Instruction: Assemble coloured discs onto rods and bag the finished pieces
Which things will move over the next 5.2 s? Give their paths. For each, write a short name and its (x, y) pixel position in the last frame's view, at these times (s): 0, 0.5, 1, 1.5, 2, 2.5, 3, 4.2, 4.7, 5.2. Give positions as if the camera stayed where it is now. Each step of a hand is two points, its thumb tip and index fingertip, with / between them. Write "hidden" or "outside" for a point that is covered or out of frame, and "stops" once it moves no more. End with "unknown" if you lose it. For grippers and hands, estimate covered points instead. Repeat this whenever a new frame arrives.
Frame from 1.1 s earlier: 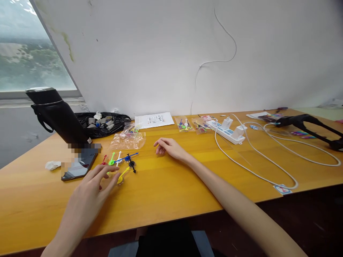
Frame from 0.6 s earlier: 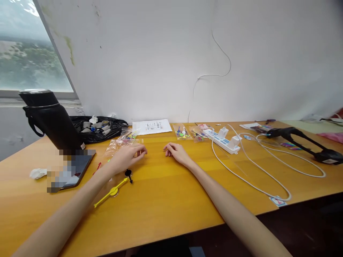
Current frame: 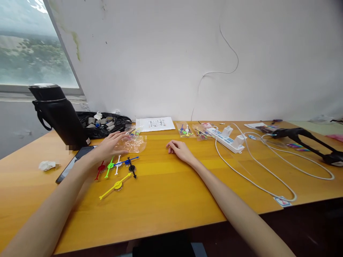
clear plastic bag: (131, 143) (142, 137) (146, 130) (146, 131) (163, 138) (160, 136) (158, 138) (124, 126) (127, 126) (124, 124)
blue rod with disc: (128, 162) (128, 162) (127, 161) (154, 135) (174, 102) (167, 118) (161, 129) (131, 139) stops
black rod with disc: (132, 168) (132, 168) (132, 168) (132, 168) (132, 168) (132, 168) (132, 168) (132, 168) (128, 165) (143, 150)
left hand: (130, 151)/(131, 137) (136, 142)/(136, 130) (141, 138)/(140, 127) (144, 139)/(141, 127) (152, 145)/(154, 137) (150, 142)/(155, 138) (154, 156)/(160, 143) (137, 135)/(132, 129) stops
right hand: (169, 143)/(167, 148) (167, 144)/(164, 149) (137, 157)/(135, 156) (158, 130)/(157, 131) (187, 96)/(184, 99) (176, 112)/(174, 116) (169, 122)/(166, 127) (137, 178)/(148, 174) (135, 173)/(141, 174) (151, 146)/(152, 147)

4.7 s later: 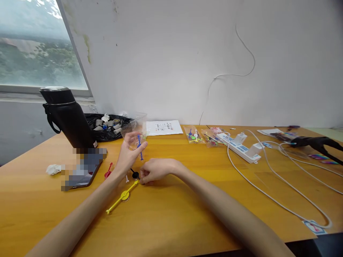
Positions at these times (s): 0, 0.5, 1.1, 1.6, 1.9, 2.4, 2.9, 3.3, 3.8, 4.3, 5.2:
clear plastic bag: (136, 133) (133, 131) (160, 148) (157, 149) (145, 147) (137, 137) (147, 144) (160, 149) (152, 147) (140, 137) (138, 132)
blue rod with disc: (140, 146) (140, 145) (152, 160) (152, 160) (145, 159) (137, 153) (144, 157) (149, 161) hidden hidden hidden
black rod with disc: (136, 175) (152, 159) (186, 117) (154, 155) (143, 153) (134, 148) (144, 155) (149, 160) (145, 158) (134, 149) (132, 147)
yellow rod with disc: (125, 195) (125, 195) (125, 195) (125, 195) (125, 195) (123, 197) (152, 152) (171, 135) (151, 154) (139, 146) (137, 143)
white rod with disc: (126, 175) (126, 175) (126, 175) (126, 175) (126, 175) (126, 175) (126, 175) (126, 175) (126, 175) (126, 175) (138, 163)
left hand: (147, 143)/(142, 135) (147, 141)/(142, 133) (162, 160)/(159, 147) (162, 159)/(158, 148) (154, 151)/(149, 142) (146, 143)/(138, 137) (154, 156)/(147, 146) (161, 161)/(152, 150) (156, 156)/(147, 148) (143, 146)/(134, 140) (142, 142)/(132, 137)
right hand: (143, 184)/(149, 184) (160, 154)/(161, 155) (198, 106)/(196, 109) (168, 135)/(166, 138) (153, 144)/(150, 148) (135, 189)/(135, 192) (166, 144)/(161, 148) (180, 129)/(178, 134) (161, 134)/(157, 138) (129, 181)/(138, 187) (139, 171)/(140, 175)

